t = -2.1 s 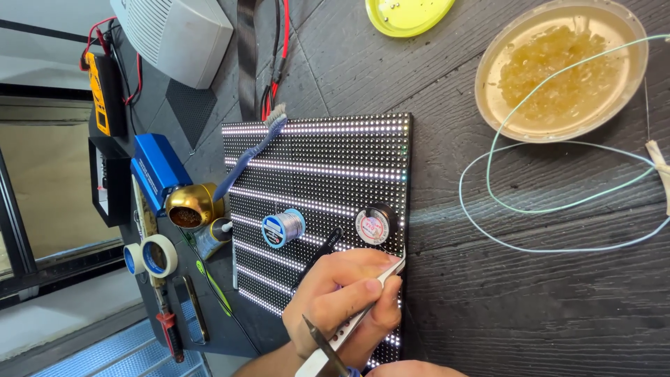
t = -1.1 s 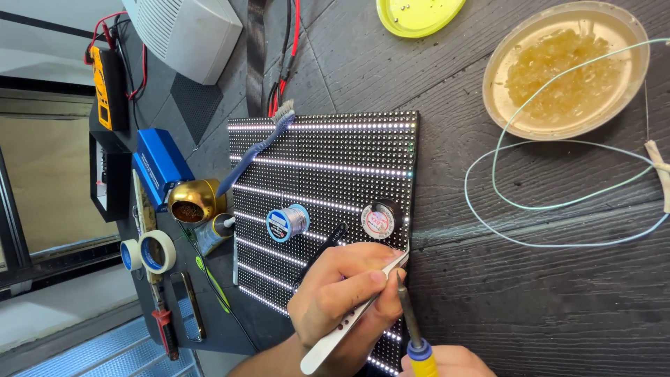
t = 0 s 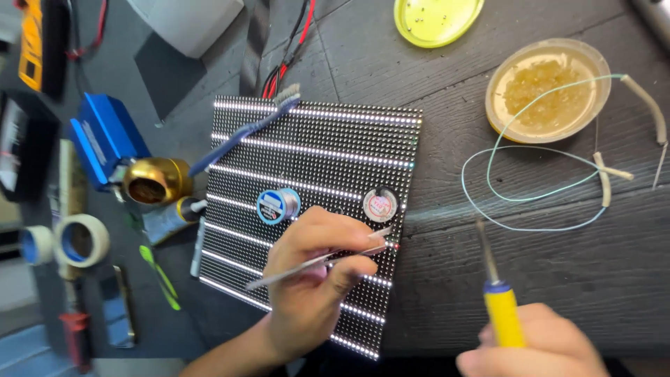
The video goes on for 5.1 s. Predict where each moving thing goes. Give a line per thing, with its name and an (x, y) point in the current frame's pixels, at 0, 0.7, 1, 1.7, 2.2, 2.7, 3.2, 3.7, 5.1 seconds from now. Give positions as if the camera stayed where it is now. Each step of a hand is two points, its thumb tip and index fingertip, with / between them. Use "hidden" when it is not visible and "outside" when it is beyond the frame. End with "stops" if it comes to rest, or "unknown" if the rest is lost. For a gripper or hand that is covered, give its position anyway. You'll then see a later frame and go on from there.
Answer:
curved metal tweezers with holes in the handle: (316, 263) (293, 282) (300, 261) (318, 255) (320, 256) (321, 258) (322, 263) stops
yellow and blue soldering iron: (502, 312) (459, 303) (481, 312) (475, 321) (452, 314) (431, 310) stops
left hand: (367, 265)/(362, 241) (337, 273)/(329, 252) (336, 267)/(330, 243) (351, 251)/(346, 233) (355, 248)/(347, 232) (357, 246)/(345, 232) (356, 250)/(350, 239) stops
right hand: outside/(459, 358) (475, 371)/(467, 375) outside/(477, 374) outside/(463, 371) (450, 375)/(437, 358) (426, 350)/(419, 352) (426, 349)/(419, 348) (421, 345)/(417, 349) (419, 344)/(415, 348)

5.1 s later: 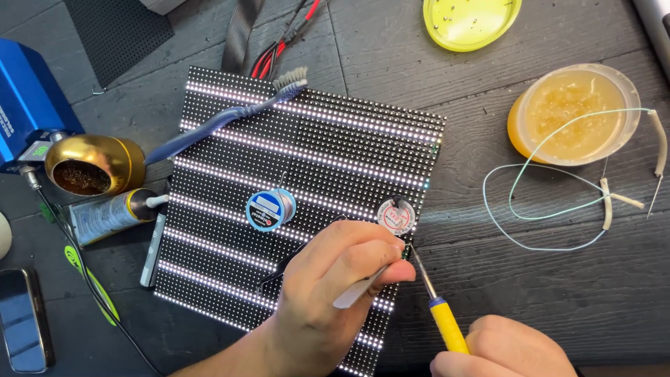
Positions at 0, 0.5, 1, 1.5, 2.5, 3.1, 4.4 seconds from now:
curved metal tweezers with holes in the handle: (364, 284) (364, 283) (365, 284) (365, 284) (365, 284) (367, 283) (318, 232)
yellow and blue soldering iron: (447, 325) (447, 325) (448, 325) (447, 325) (448, 326) (476, 335) outside
left hand: (407, 270)/(397, 255) (404, 271)/(394, 258) (405, 271)/(392, 257) (405, 272)/(396, 260) (405, 271)/(396, 259) (411, 276)/(400, 259) (329, 288)/(314, 205)
right hand: (441, 362)/(434, 365) (449, 358)/(436, 364) (449, 358)/(435, 363) (448, 353)/(435, 366) (448, 360)/(434, 362) outside outside

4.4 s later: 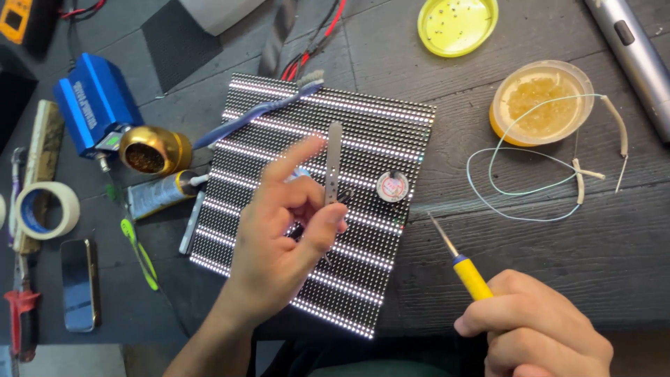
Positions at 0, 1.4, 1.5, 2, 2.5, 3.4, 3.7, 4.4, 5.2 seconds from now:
curved metal tweezers with holes in the handle: (332, 186) (381, 196) (381, 196) (381, 196) (381, 196) (381, 196) (381, 196) (381, 196) (338, 233)
yellow and blue soldering iron: (472, 281) (444, 279) stops
blue spool of solder wire: (299, 176) (373, 232) (373, 227) (371, 227) (372, 228) (372, 230) (372, 230) (369, 247) (280, 171)
left hand: (337, 213)/(328, 151) (395, 221)/(388, 217) (397, 216)/(391, 210) (397, 208)/(395, 201) (399, 206)/(398, 200) (401, 206)/(400, 198) (402, 208)/(400, 199) (402, 211)/(388, 197) (340, 252)/(332, 222)
right hand: (515, 353)/outside (454, 325)/(448, 336) (448, 317)/(431, 321) (440, 310)/(429, 317) (438, 303)/(428, 317) (441, 295)/(433, 322) (439, 298)/(431, 320) (442, 301)/(431, 321) (452, 328)/(469, 360)

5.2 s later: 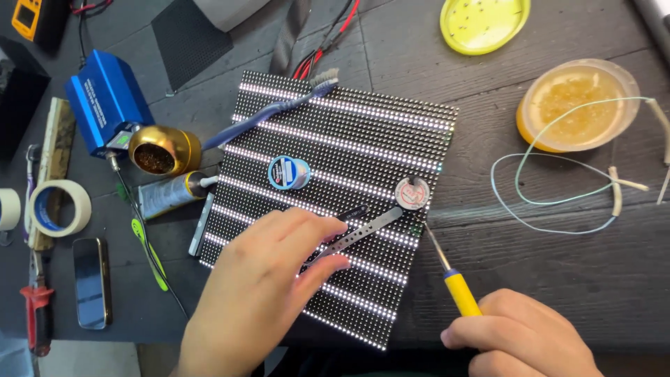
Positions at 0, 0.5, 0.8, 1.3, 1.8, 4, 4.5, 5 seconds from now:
curved metal tweezers with holes in the handle: (348, 240) (310, 256) (353, 224) (352, 228) (356, 224) stops
left hand: (350, 262)/(342, 230) (342, 264)/(342, 250) (383, 218)/(384, 215) (391, 210)/(375, 209) (394, 200)/(375, 206) (397, 198)/(379, 204) stops
right hand: (471, 349)/outside (477, 351)/(491, 374) (460, 322)/(443, 331) (456, 321)/(442, 328) (460, 304)/(449, 339) unknown

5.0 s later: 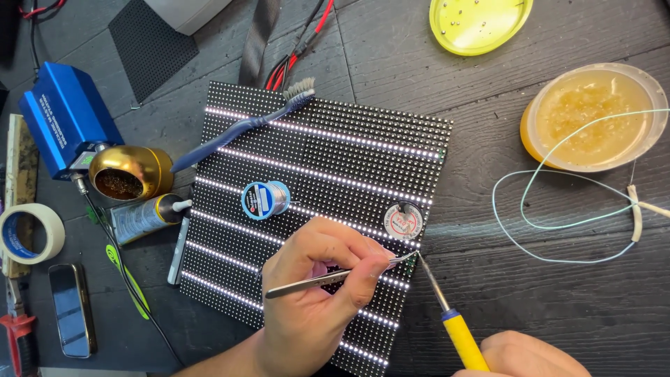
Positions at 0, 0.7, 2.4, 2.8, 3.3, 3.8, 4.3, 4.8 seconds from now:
curved metal tweezers with holes in the handle: (338, 276) (338, 279) (331, 287) (320, 337) outside outside outside outside
yellow and blue soldering iron: (463, 338) hidden (465, 345) (498, 360) outside outside outside outside
left hand: (382, 259)/(360, 269) (381, 262)/(359, 271) (375, 268)/(353, 278) (369, 320)/(340, 333) (30, 337)/(54, 321) (19, 239)/outside (15, 247)/outside outside

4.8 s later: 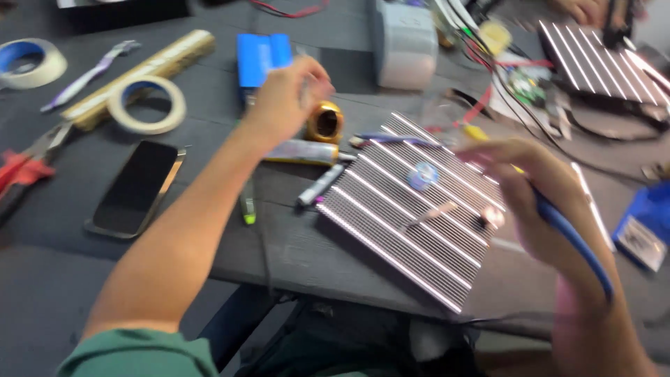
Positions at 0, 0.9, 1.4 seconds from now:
curved metal tweezers with holes in the handle: (305, 89) (542, 200) (503, 201)
yellow and blue soldering iron: (487, 145) (591, 244) (558, 253)
left hand: (328, 84)/(327, 84) (563, 204)/(557, 212) (517, 209)/(516, 205)
right hand: (502, 171)/(482, 174) (632, 277)/(587, 290) (592, 278)/(580, 294)

